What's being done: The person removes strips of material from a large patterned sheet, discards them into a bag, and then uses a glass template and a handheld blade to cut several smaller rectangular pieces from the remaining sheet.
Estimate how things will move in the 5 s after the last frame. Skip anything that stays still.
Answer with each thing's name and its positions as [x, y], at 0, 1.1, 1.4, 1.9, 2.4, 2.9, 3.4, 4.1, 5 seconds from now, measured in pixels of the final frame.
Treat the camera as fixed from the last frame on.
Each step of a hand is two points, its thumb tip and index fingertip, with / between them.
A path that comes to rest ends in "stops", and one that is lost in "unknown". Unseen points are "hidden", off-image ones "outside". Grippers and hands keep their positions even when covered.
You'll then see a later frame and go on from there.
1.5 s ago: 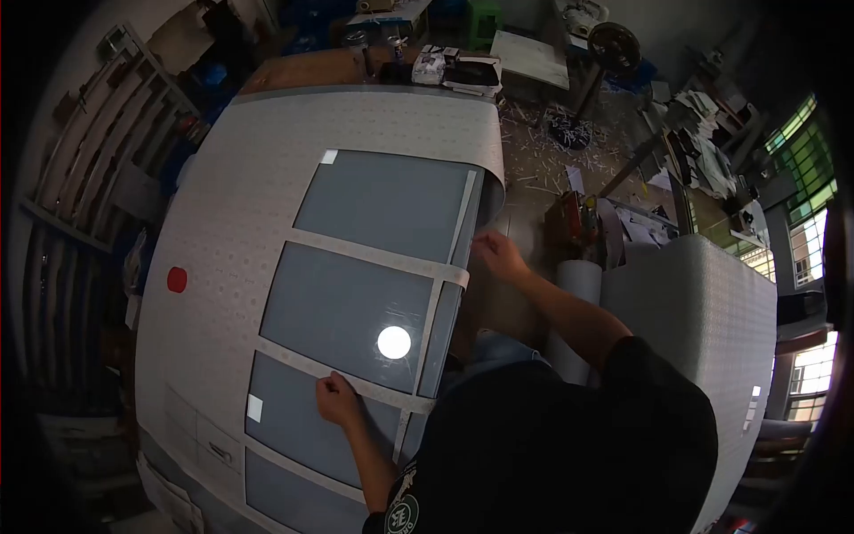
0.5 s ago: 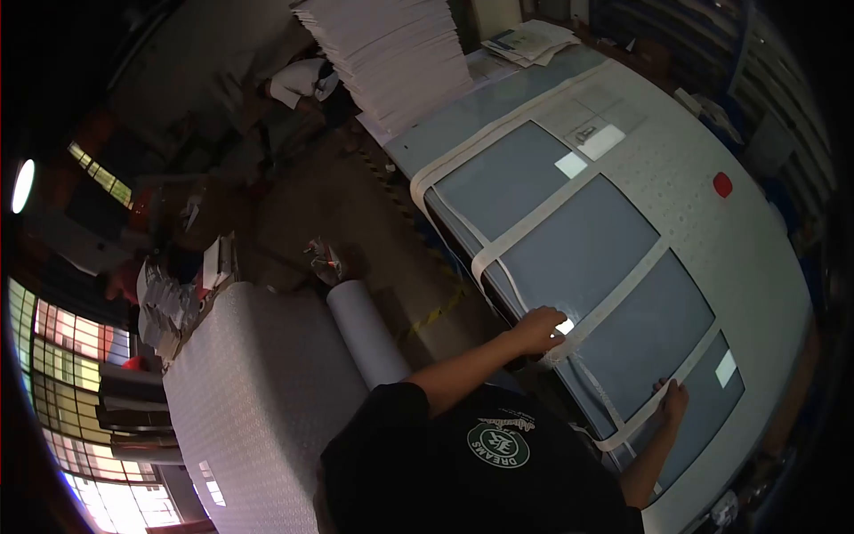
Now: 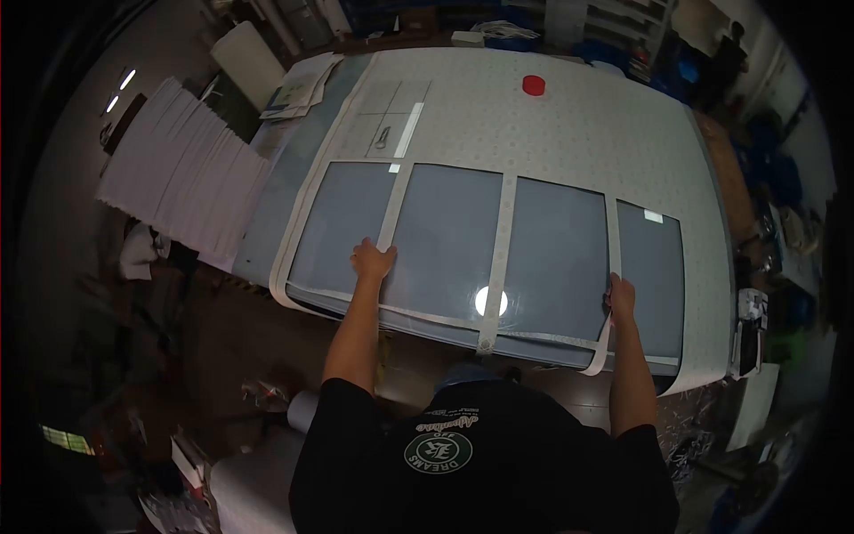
large patterned sheet: [527, 131] [550, 178] [549, 211] [488, 274] [485, 265] [507, 254] [612, 224] stops
bunch of white material strips: [494, 300] [475, 322] [464, 345] [457, 399] [460, 402] [429, 388] [484, 353] stops
left hand: [394, 251]/[369, 241] [357, 272]/[356, 270] [342, 317]/[345, 311] [323, 362]/[327, 363] [329, 376]/[331, 382] [350, 371]/[350, 371] [392, 308]/[392, 300] [633, 321]/[647, 295] [635, 328]/[643, 294]
right hand: [614, 273]/[610, 283] [612, 314]/[604, 322] [594, 372]/[586, 373] [588, 432]/[574, 433] [579, 438]/[573, 438] [559, 426]/[556, 428] [515, 475]/[515, 475] [588, 435]/[585, 437] [598, 317]/[587, 320]

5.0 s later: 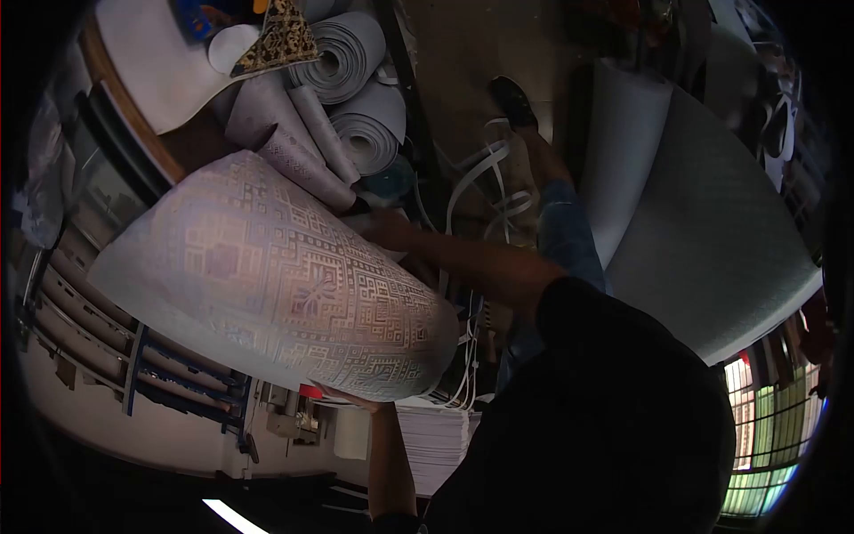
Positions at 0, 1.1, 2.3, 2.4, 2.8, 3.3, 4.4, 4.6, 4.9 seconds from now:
left hand: [362, 387]/[315, 372] [353, 379]/[359, 352] [350, 385]/[314, 375] [350, 383]/[315, 375] [348, 376]/[318, 374] [341, 388]/[321, 386] [520, 343]/[519, 336] [612, 319]/[612, 314] [660, 314]/[661, 305]
right hand: [361, 238]/[372, 214] [377, 191]/[380, 184] [488, 188]/[490, 179] [505, 165]/[507, 158] [601, 121]/[603, 109] [482, 225]/[485, 216] [396, 415]/[387, 410] [395, 398]/[378, 398] [403, 390]/[382, 393]

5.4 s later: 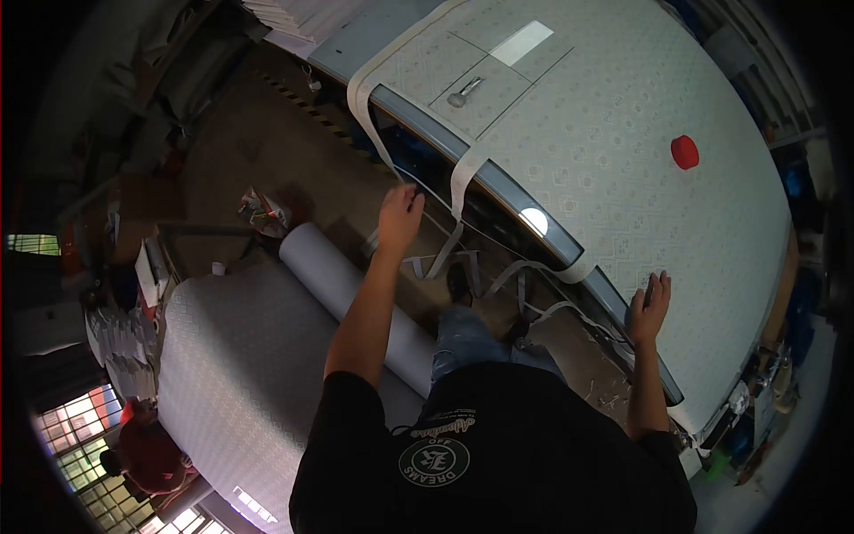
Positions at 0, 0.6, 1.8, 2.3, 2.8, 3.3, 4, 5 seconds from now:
bunch of white material strips: [487, 267] [487, 267] [513, 273] [515, 275] [513, 280] [508, 295] [478, 264] [448, 266]
metal utility knife: [466, 91] [481, 101] [667, 360] [665, 359] [658, 348] [631, 298] [607, 269] [602, 216]
left hand: [422, 201]/[414, 192] [485, 123]/[473, 115] [649, 351]/[628, 353] [649, 353]/[635, 353] [647, 353]/[633, 352] [561, 270]/[540, 265] [570, 268]/[552, 276] [403, 252]/[413, 258]
right hand: [641, 291]/[654, 274] [647, 291]/[658, 277] [669, 366]/[670, 360] [666, 363]/[669, 361] [660, 352]/[664, 350] [634, 304]/[638, 300] [611, 274]/[616, 269] [600, 224]/[601, 221]

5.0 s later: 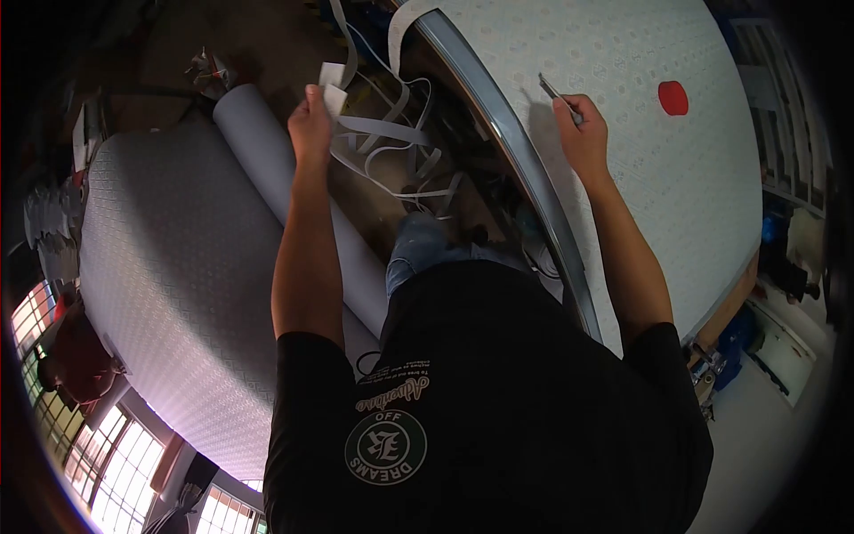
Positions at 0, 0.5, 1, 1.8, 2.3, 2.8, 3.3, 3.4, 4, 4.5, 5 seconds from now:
bunch of white material strips: [374, 133] [230, 48] [381, 49] [341, 26] outside outside [239, 52] [222, 71] [142, 5] outside hidden
metal utility knife: [559, 99] [565, 114] [472, 26] outside outside outside outside outside outside stops
left hand: [311, 84]/[325, 99] outside [410, 16]/[395, 27] [340, 0]/[337, 14] outside outside [185, 61]/[198, 64] [162, 89]/[177, 86] unknown
right hand: [554, 105]/[556, 105] [565, 115]/[567, 112] [474, 27]/[480, 28] outside outside outside outside outside outside [191, 23]/[182, 3] unknown

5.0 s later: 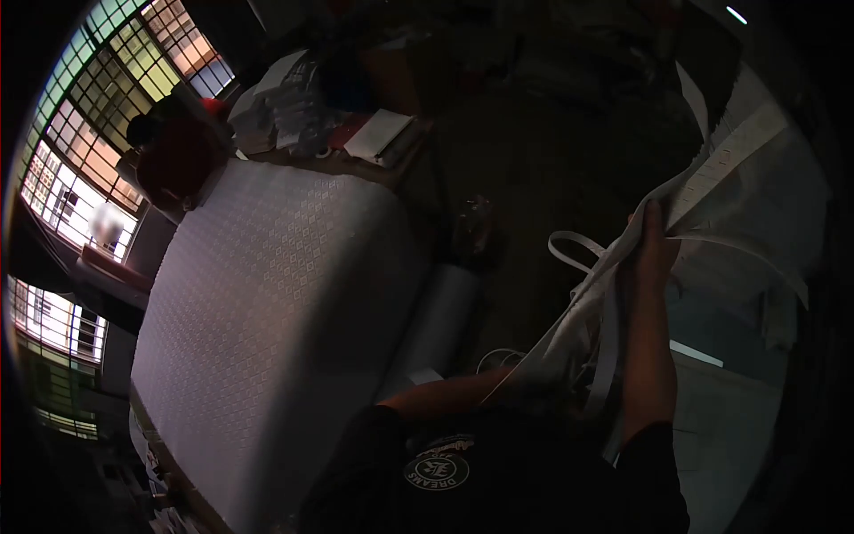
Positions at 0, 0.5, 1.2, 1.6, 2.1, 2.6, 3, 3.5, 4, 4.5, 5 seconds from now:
bunch of white material strips: [614, 274] [594, 211] [590, 102] [588, 65] [630, 82] [666, 76] [700, 59] [702, 56] [690, 82] [666, 120] [671, 113]
left hand: [558, 336]/[590, 346] [566, 275]/[574, 265] [576, 144]/[574, 140] [593, 106]/[599, 108] [634, 61]/[636, 62] [676, 58]/[673, 59] [671, 30]/[674, 35] [624, 97]/[611, 89] [620, 89]/[616, 93] [587, 124]/[584, 125] [590, 96]/[587, 98]
right hand: [652, 208]/[649, 200] [629, 155]/[621, 162] [611, 46]/[606, 53] [600, 14]/[596, 20] [649, 82]/[647, 81] [672, 67]/[666, 70] [709, 60]/[712, 61] [732, 58]/[735, 55] [699, 93]/[702, 90] [681, 135]/[687, 130] [687, 136]/[698, 136]

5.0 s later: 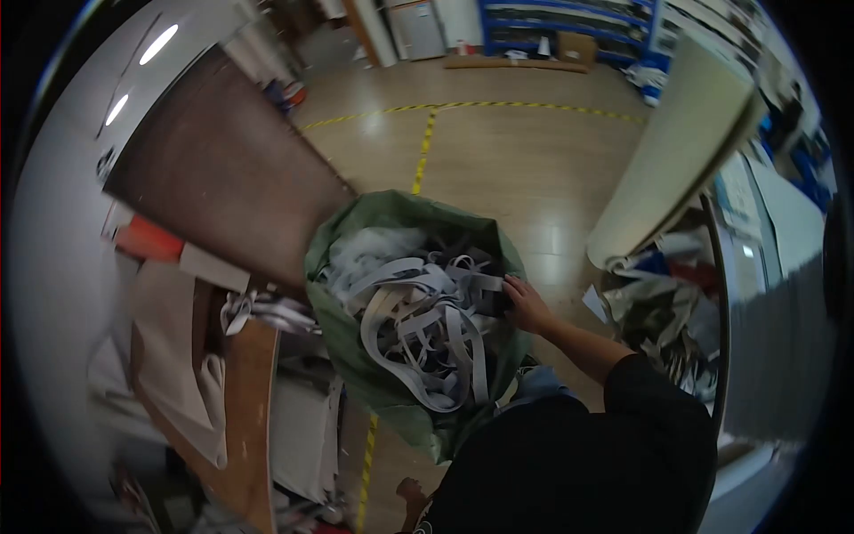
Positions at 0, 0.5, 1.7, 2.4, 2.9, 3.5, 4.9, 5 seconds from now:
left hand: [406, 468]/[409, 472] [398, 388]/[403, 390] [519, 469]/[516, 465] [699, 477]/[695, 474] [727, 437]/[723, 436] [770, 442]/[765, 437] [793, 423]/[790, 419] [796, 422]/[793, 417]
right hand: [511, 316]/[506, 285] [582, 480]/[586, 482] outside outside [701, 524]/[698, 523] [775, 446]/[772, 453] [793, 429]/[787, 437] unknown

